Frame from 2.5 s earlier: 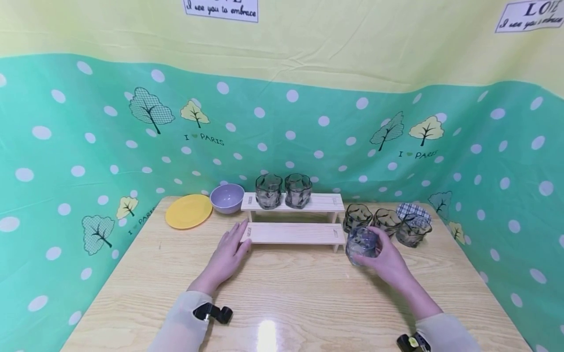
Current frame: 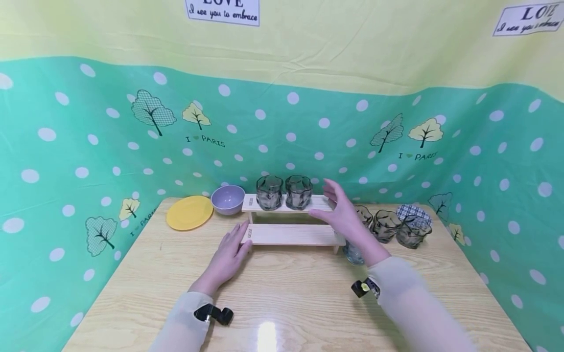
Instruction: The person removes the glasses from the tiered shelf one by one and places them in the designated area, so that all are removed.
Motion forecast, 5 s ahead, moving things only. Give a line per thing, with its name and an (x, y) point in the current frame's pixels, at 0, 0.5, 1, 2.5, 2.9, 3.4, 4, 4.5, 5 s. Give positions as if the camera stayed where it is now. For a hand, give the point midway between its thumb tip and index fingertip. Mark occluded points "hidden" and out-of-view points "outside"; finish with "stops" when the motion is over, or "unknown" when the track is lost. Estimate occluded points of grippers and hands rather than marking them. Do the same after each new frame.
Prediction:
smoky gray glass tumbler: (299, 192) (299, 192) (300, 192) (315, 193) (332, 207) (354, 220) (387, 228) (401, 240) (399, 245)
right hand: (315, 195) (302, 190) (296, 188) (310, 190) (325, 202) (349, 214) (382, 224) (398, 236) (397, 241)

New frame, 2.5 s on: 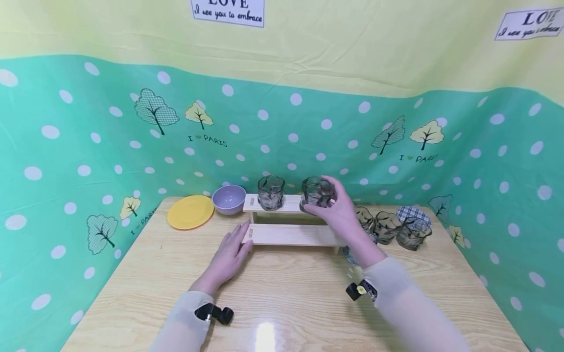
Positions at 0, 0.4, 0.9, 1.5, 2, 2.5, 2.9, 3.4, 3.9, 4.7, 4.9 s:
smoky gray glass tumbler: (317, 194) (334, 208) (357, 220) (389, 229) (403, 241) (401, 245) (396, 246) (394, 247) stops
right hand: (311, 191) (326, 203) (351, 215) (383, 225) (399, 237) (398, 242) (393, 245) (391, 246) (390, 247) (382, 227) (369, 217)

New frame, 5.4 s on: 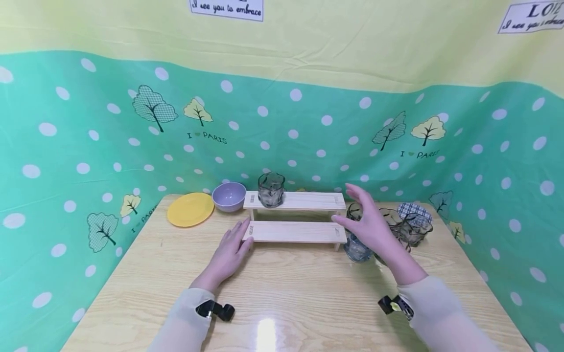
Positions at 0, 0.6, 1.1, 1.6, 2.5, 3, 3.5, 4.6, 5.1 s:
smoky gray glass tumbler: (271, 190) (271, 190) (271, 190) (271, 190) (272, 190) (273, 190) (276, 192) (331, 207) (367, 214)
right hand: (339, 200) (315, 193) (297, 187) (279, 185) (268, 183) (268, 185) (270, 189) (326, 203) (365, 207)

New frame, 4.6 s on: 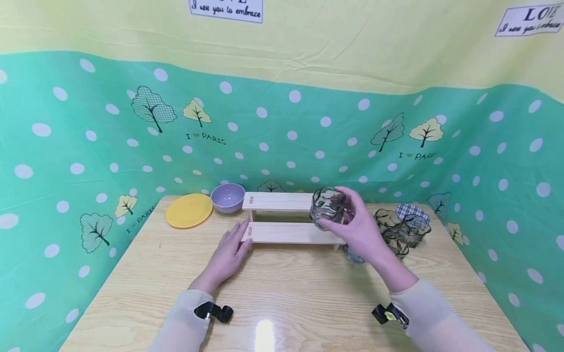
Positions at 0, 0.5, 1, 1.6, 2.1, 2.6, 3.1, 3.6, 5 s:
smoky gray glass tumbler: (330, 208) (366, 215) (404, 220) (432, 235) (432, 249) (426, 253) (425, 255) stops
right hand: (325, 204) (363, 208) (404, 216) (434, 230) (436, 243) (427, 249) (426, 251) (425, 251) (421, 238)

